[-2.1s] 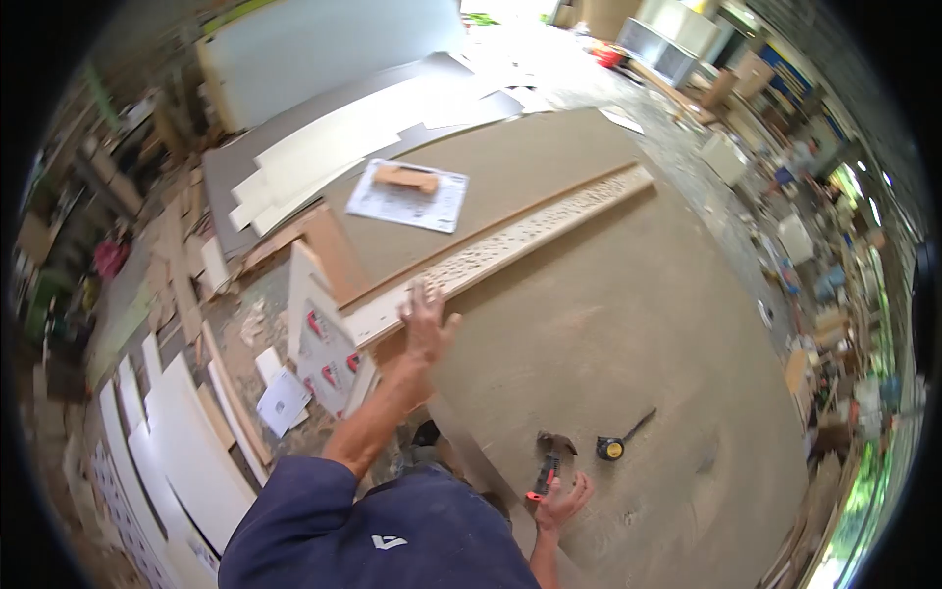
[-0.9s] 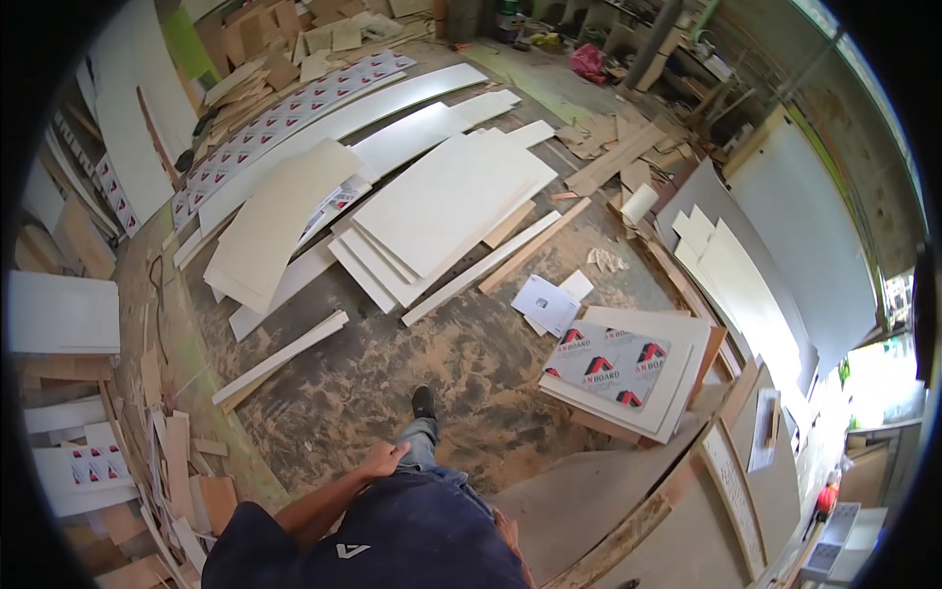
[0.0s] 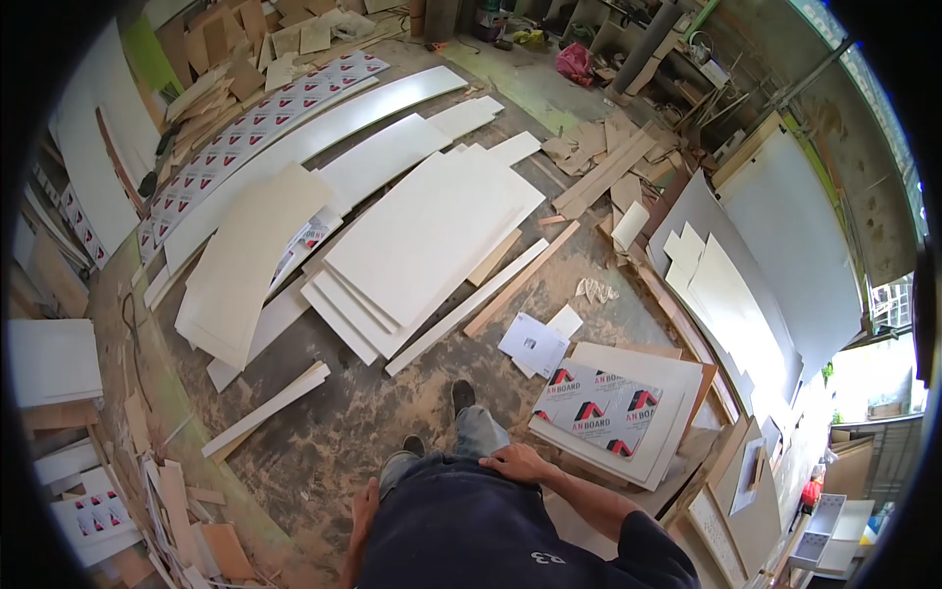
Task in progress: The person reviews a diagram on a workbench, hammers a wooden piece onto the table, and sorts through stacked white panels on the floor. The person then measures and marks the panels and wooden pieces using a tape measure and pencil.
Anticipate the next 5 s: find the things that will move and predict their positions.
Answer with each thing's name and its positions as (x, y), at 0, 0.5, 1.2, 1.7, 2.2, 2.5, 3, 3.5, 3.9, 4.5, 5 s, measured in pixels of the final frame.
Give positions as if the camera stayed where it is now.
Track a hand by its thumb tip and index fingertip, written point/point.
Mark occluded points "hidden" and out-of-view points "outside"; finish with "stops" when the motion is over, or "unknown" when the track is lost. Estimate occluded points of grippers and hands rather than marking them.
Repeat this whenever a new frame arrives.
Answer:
stack of wide white panels: (424, 240) (424, 240) (424, 240) (413, 252) (416, 252) (411, 250) (413, 254) (405, 247) stops
long narrow white panel: hidden hidden hidden hidden hidden hidden hidden hidden (410, 306) (431, 306) (432, 303)
left hand: (373, 478)/(370, 505) (404, 484)/(398, 504) (372, 369)/(375, 370) (357, 358)/(358, 360) (353, 357)/(356, 359) (360, 358)/(363, 360) (366, 358)/(370, 363) (348, 349)/(353, 353) (346, 348)/(350, 351) (350, 341)/(354, 347) (356, 339)/(358, 345)
right hand: (482, 461)/(495, 469) (482, 433)/(500, 439) (436, 308)/(436, 311) (439, 297)/(438, 303) (427, 294)/(430, 301) (421, 296)/(426, 301) (440, 298)/(437, 304) (420, 297)/(416, 300) (401, 310)/(406, 310) (423, 318)/(428, 319) (440, 297)/(445, 303)

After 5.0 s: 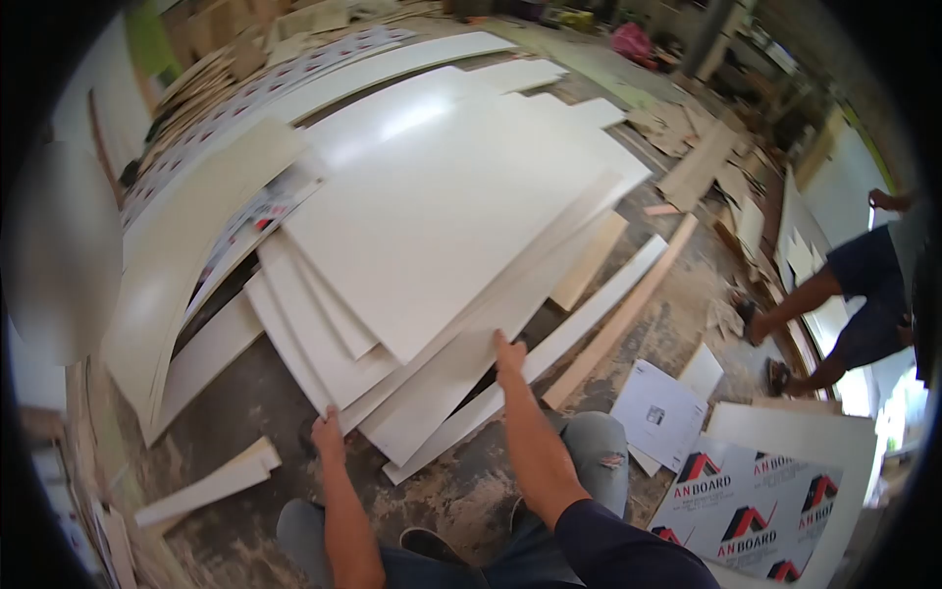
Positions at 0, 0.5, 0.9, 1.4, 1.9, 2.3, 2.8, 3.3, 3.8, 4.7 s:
stack of wide white panels: (442, 228) (434, 230) (440, 248) (453, 248) (452, 244) (459, 240) (450, 241) (452, 230) (455, 247) (453, 249)
long narrow white panel: (478, 342) (491, 345) (489, 353) (494, 357) (502, 349) (502, 349) (508, 330) (512, 317) (509, 342) (518, 332)
left hand: (328, 405)/(335, 417) (337, 419)/(341, 432) (327, 432)/(321, 445) (331, 436)/(327, 449) (335, 423)/(328, 453) (370, 424)/(337, 449) (371, 423)/(332, 446) (395, 425)/(328, 415) (376, 439)/(312, 422) (336, 426)/(337, 425)
right hand: (495, 331)/(503, 342) (501, 340)/(509, 349) (487, 364)/(496, 376) (480, 373)/(494, 385) (498, 311)/(524, 308) (505, 309)/(509, 312) (540, 318)/(555, 326) (529, 312)/(527, 331) (528, 335)/(521, 358) (508, 306)/(510, 313)

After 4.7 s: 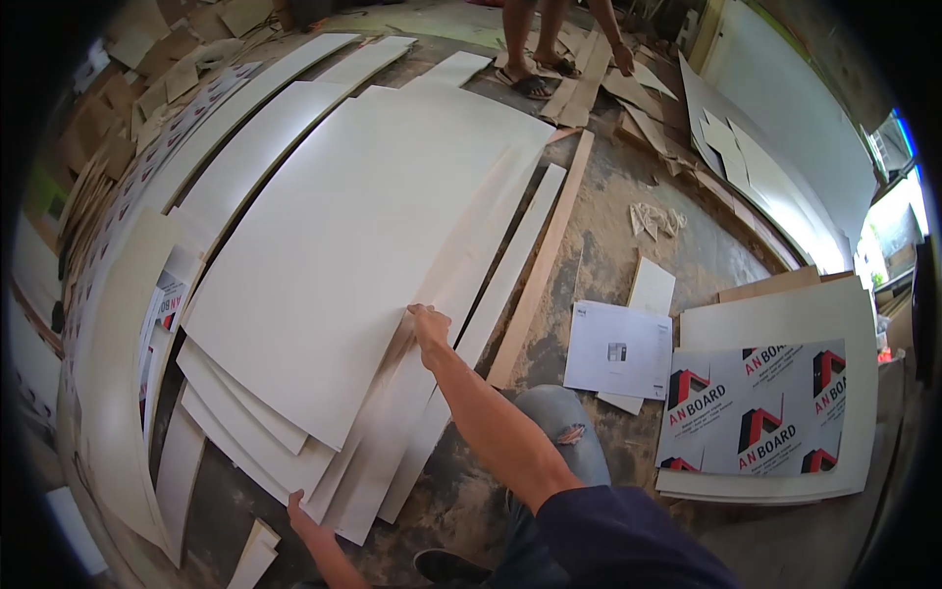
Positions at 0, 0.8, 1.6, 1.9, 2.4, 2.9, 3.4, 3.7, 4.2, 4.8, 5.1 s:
stack of wide white panels: (346, 265) (341, 256) (350, 228) stops
left hand: (299, 491)/(304, 486) (291, 491)/(304, 493) (336, 457)/(304, 458) (383, 476)/(344, 456) (355, 471)/(340, 477) (353, 497)/(361, 510) (347, 496)/(329, 518) (359, 567)/(326, 545) outside unknown
right hand: (410, 306)/(420, 310) (404, 295)/(420, 300) (391, 334)/(415, 303) (393, 464)/(384, 426) (403, 485)/(377, 453) (398, 487)/(378, 455) (397, 483)/(382, 452) (418, 466)/(410, 437) outside/(550, 568) unknown

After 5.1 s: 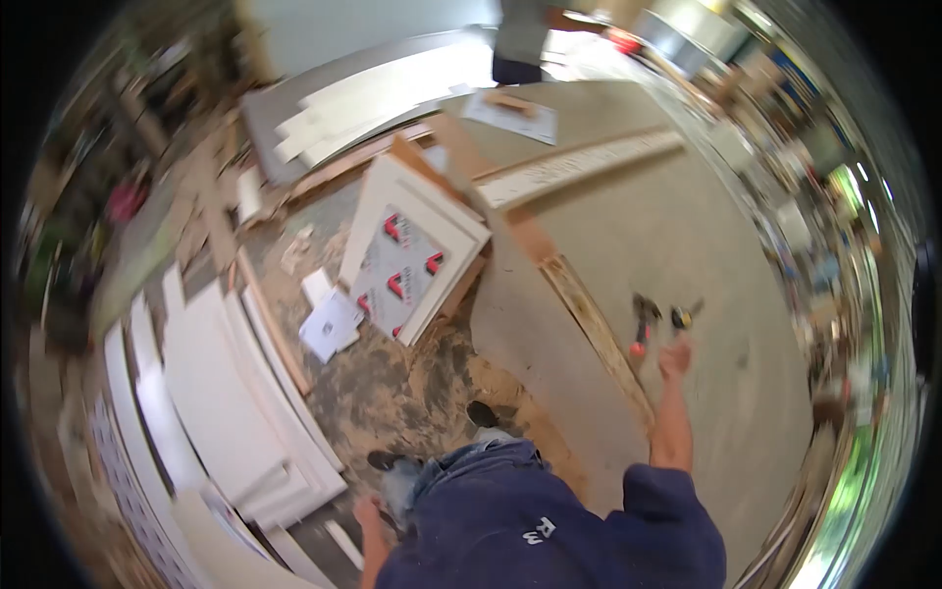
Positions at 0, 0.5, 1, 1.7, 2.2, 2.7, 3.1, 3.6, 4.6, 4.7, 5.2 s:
black and yellow tape measure: (680, 317) (681, 315) (569, 343) (375, 446) (347, 426) (378, 401) (401, 382) (428, 360) (391, 449) (393, 444) (525, 339)
left hand: (376, 498)/(379, 499) (433, 477)/(430, 474) (491, 453)/(492, 448) (361, 427)/(374, 426) (328, 410)/(349, 415) (423, 371)/(420, 385) (453, 363)/(444, 374) (428, 357)/(416, 361) (396, 448)/(390, 447) (397, 443)/(393, 442) (523, 309)/(528, 322)
right hand: (663, 346)/(676, 335) (677, 322)/(681, 301) (571, 334)/(558, 331) (412, 414)/(414, 390) (620, 326)/(612, 328) (657, 251)/(664, 256) (651, 245)/(668, 245) (650, 246)/(667, 246) (531, 448)/(531, 451) (532, 448)/(533, 453) (555, 497)/(552, 495)

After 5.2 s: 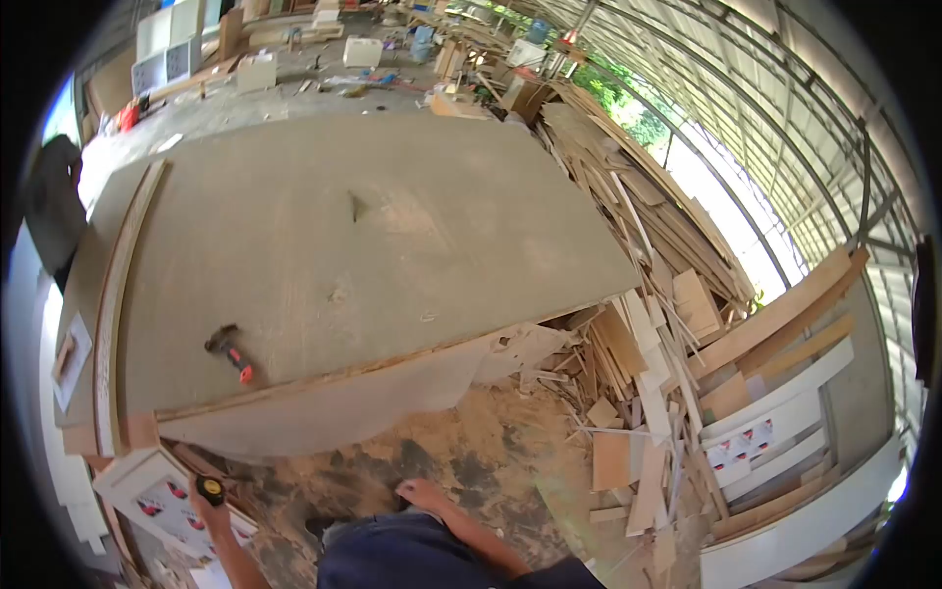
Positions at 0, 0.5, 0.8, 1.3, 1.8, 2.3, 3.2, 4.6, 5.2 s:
black and yellow tape measure: (210, 489) (111, 412) (68, 361) (62, 358) (206, 363) (315, 524) outside outside outside
left hand: (189, 475)/(201, 475) (81, 376)/(85, 367) (56, 361)/(61, 351) (47, 349)/(52, 336) (178, 339)/(200, 341) (288, 517)/(311, 505) outside outside outside
right hand: (397, 492)/(398, 490) (498, 512)/(499, 513) (422, 487)/(423, 492) (375, 428)/(376, 430) (341, 401)/(341, 400) (314, 529)/(301, 526) outside outside outside

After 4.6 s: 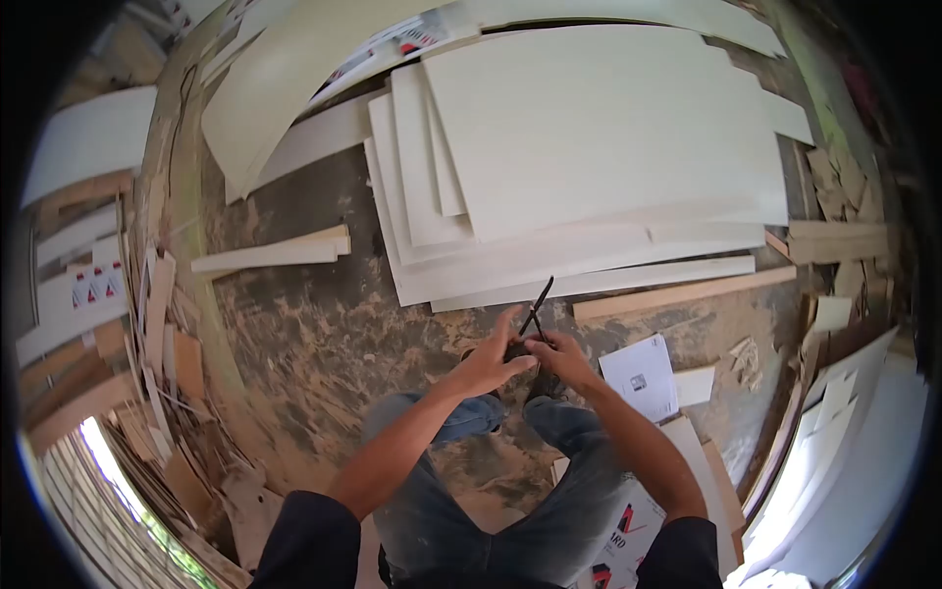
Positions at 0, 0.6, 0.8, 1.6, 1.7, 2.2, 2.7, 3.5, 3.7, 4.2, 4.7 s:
black and yellow tape measure: (515, 352) (486, 281) (448, 279) (430, 278) (436, 279) (432, 291) (388, 288) (395, 302) (399, 273) (380, 297) (376, 303)
pencil: hidden (587, 252) (673, 265) (611, 271) (609, 273) (595, 276) (632, 267) (682, 254) (657, 256) (582, 261) (578, 265)
left hand: (534, 358)/(520, 311) (496, 286)/(491, 281) (448, 277)/(441, 279) (438, 282)/(435, 284) (445, 282)/(442, 282) (440, 294)/(439, 292) (392, 287)/(386, 287) (382, 295)/(379, 294) (384, 291)/(376, 293) (385, 293)/(384, 290) (388, 303)/(386, 299)
right hand: (536, 342)/(531, 341) (577, 275)/(580, 272) (656, 269)/(658, 264) (600, 272)/(601, 271) (598, 272)/(598, 271) (584, 267)/(573, 263) (651, 246)/(644, 251) (663, 245)/(664, 258) (669, 248)/(667, 256) (586, 263)/(585, 252) (580, 263)/(579, 253)

